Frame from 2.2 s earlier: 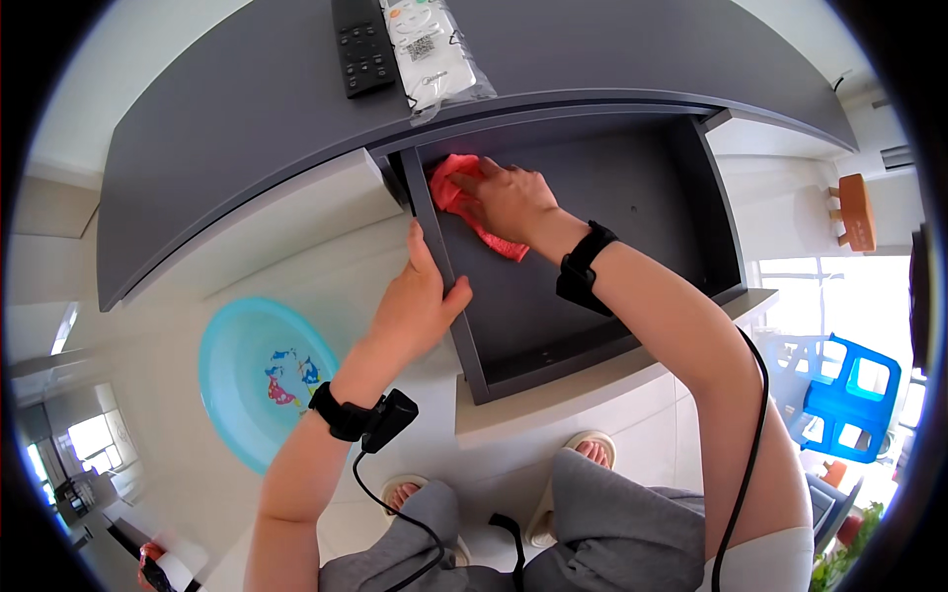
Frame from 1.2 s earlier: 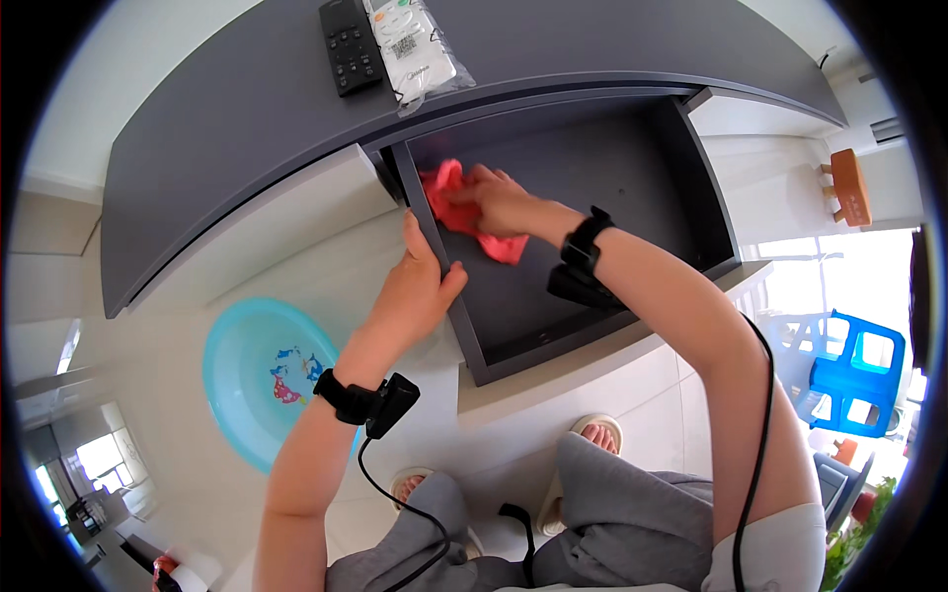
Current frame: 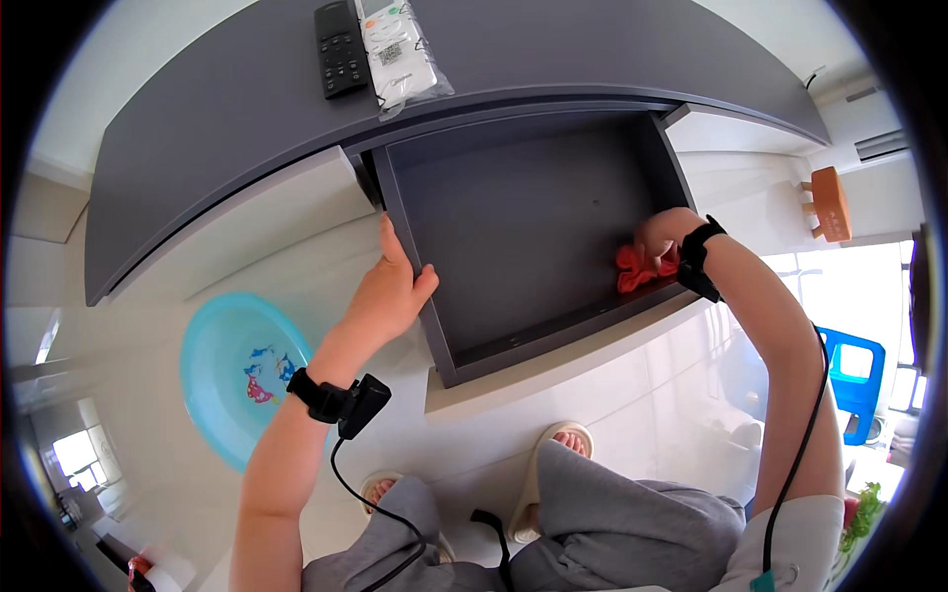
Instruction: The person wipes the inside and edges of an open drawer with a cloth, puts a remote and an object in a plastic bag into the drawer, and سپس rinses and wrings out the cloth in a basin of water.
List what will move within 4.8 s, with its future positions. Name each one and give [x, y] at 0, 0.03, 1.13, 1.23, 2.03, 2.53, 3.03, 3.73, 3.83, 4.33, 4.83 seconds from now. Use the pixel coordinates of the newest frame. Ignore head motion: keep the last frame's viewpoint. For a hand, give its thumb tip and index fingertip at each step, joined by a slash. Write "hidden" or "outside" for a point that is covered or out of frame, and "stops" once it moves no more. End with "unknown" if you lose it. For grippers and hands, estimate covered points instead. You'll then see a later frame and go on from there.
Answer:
red cloth: [640, 266] [641, 262] [504, 242] [557, 210] [430, 208] [607, 170] [625, 216] [521, 315] [490, 334] [642, 222] [514, 186]
right hand: [658, 266]/[643, 260] [660, 261]/[645, 255] [517, 255]/[500, 216] [559, 222]/[562, 182] [422, 224]/[414, 191] [594, 156]/[629, 146] [625, 209]/[632, 203] [516, 317]/[547, 320] [477, 341]/[499, 337] [641, 235]/[640, 217] [539, 206]/[536, 176]

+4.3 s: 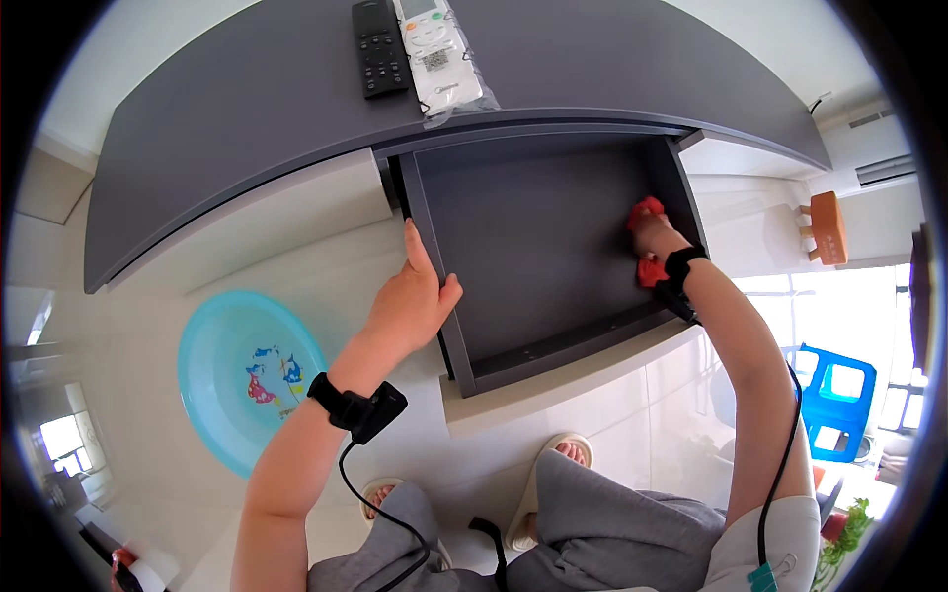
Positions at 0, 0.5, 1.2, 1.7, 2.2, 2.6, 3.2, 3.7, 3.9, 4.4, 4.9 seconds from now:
red cloth: [646, 240] [526, 198] [517, 180] [451, 196] [455, 222] [487, 326] [479, 195] [540, 318] [556, 278] [638, 194] [655, 145]
right hand: [645, 252]/[644, 234] [550, 219]/[548, 190] [534, 203]/[528, 193] [454, 215]/[431, 194] [473, 243]/[438, 231] [515, 332]/[480, 341] [492, 213]/[468, 187] [561, 327]/[536, 322] [587, 269]/[576, 252] [676, 163]/[669, 165] [652, 149]/[668, 115]

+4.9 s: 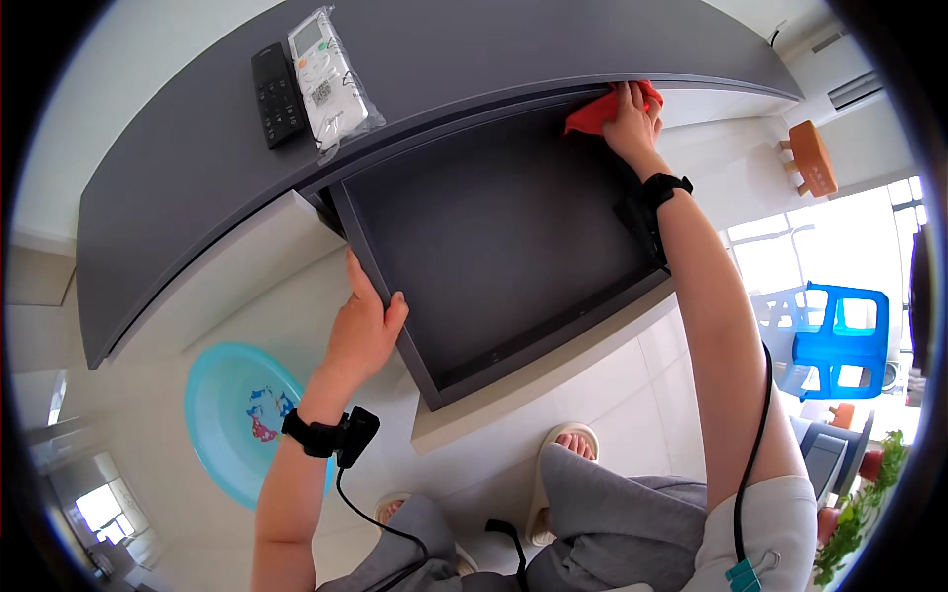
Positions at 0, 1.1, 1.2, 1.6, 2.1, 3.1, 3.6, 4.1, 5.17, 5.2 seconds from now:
red cloth: [610, 111] [598, 125] [582, 122] [602, 120] [498, 126] [335, 182] [350, 180] [419, 175] [444, 143] [444, 147]
right hand: [608, 115]/[618, 77] [617, 111]/[611, 79] [585, 120]/[578, 85] [624, 111]/[625, 87] [501, 148]/[492, 106] [353, 203]/[323, 181] [369, 194]/[344, 167] [452, 162]/[426, 133] [423, 153]/[412, 140] [412, 158]/[396, 141]

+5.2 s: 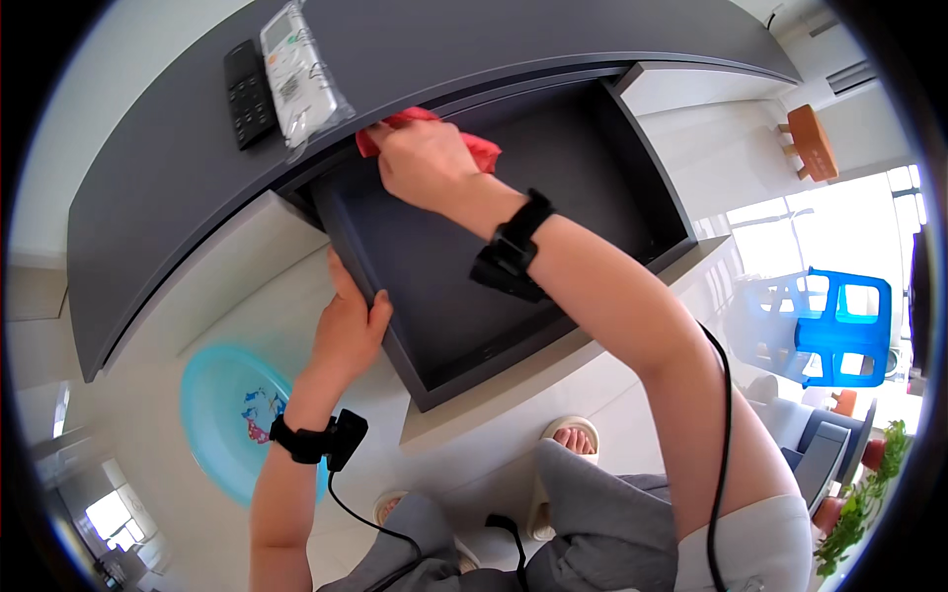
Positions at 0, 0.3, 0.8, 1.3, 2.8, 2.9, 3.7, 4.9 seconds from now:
red cloth: [424, 136] [488, 125] [553, 107] [580, 109] [543, 114] [477, 146] [361, 199] [436, 334]
left hand: [378, 296]/[329, 248] [376, 299]/[329, 250] [373, 299]/[328, 249] [376, 300]/[330, 252] [386, 300]/[332, 250] [390, 297]/[334, 250] [394, 291]/[336, 249] [392, 308]/[340, 270]
right hand: [390, 149]/[374, 133] [518, 104]/[511, 87] [565, 94]/[556, 75] [621, 82]/[623, 67] [502, 141]/[502, 104] [430, 175]/[418, 133] [385, 227]/[339, 226] [491, 374]/[454, 399]

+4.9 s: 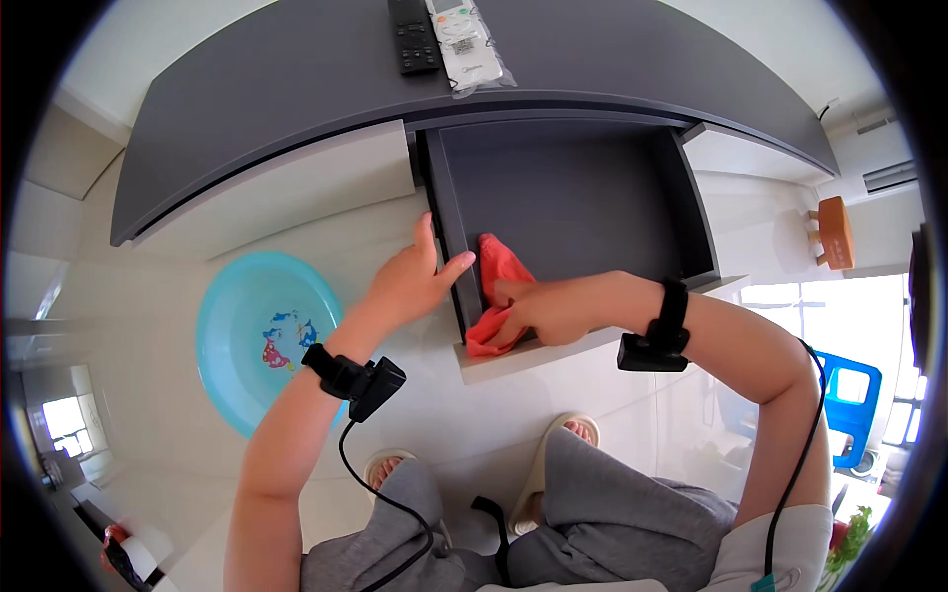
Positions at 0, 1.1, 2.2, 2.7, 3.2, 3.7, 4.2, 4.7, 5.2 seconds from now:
red cloth: [499, 293] [678, 258] [694, 220] [692, 193] [633, 153] [525, 165] [478, 206] [506, 225] [473, 178]
left hand: [467, 260]/[422, 218] [460, 273]/[432, 215] [460, 276]/[429, 218] [464, 278]/[424, 224] [471, 281]/[428, 226] stops
right hand: [539, 340]/[499, 356] [715, 267]/[711, 271] [710, 255]/[718, 253] [678, 203]/[688, 210] [617, 168]/[624, 150] [531, 192]/[517, 167] [487, 240]/[463, 227] [502, 231]/[492, 217] [474, 207]/[455, 193]

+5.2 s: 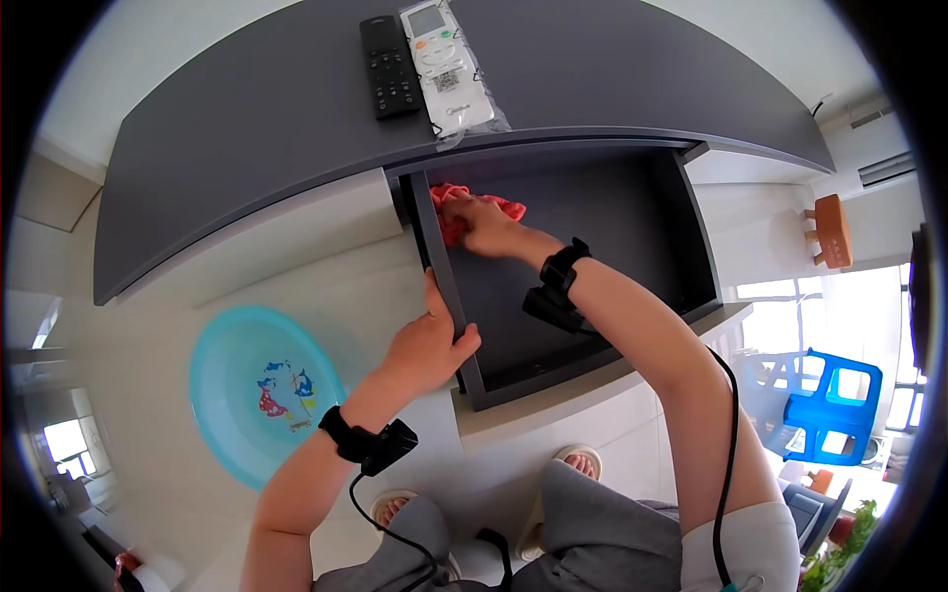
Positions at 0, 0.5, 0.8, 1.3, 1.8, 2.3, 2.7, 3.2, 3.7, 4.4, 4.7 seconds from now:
red cloth: [464, 210] [468, 236] [463, 214] [465, 231] [457, 219] [459, 215] [458, 207] [465, 209] [465, 214] [472, 237] [464, 217]
right hand: [466, 242]/[446, 227] [477, 259]/[459, 232] [448, 243]/[434, 207] [462, 253]/[438, 220] [454, 240]/[430, 200] [447, 240]/[436, 202] [456, 227]/[434, 182] [442, 232]/[437, 208] [457, 232]/[433, 200] [483, 265]/[444, 236] [454, 240]/[438, 199]

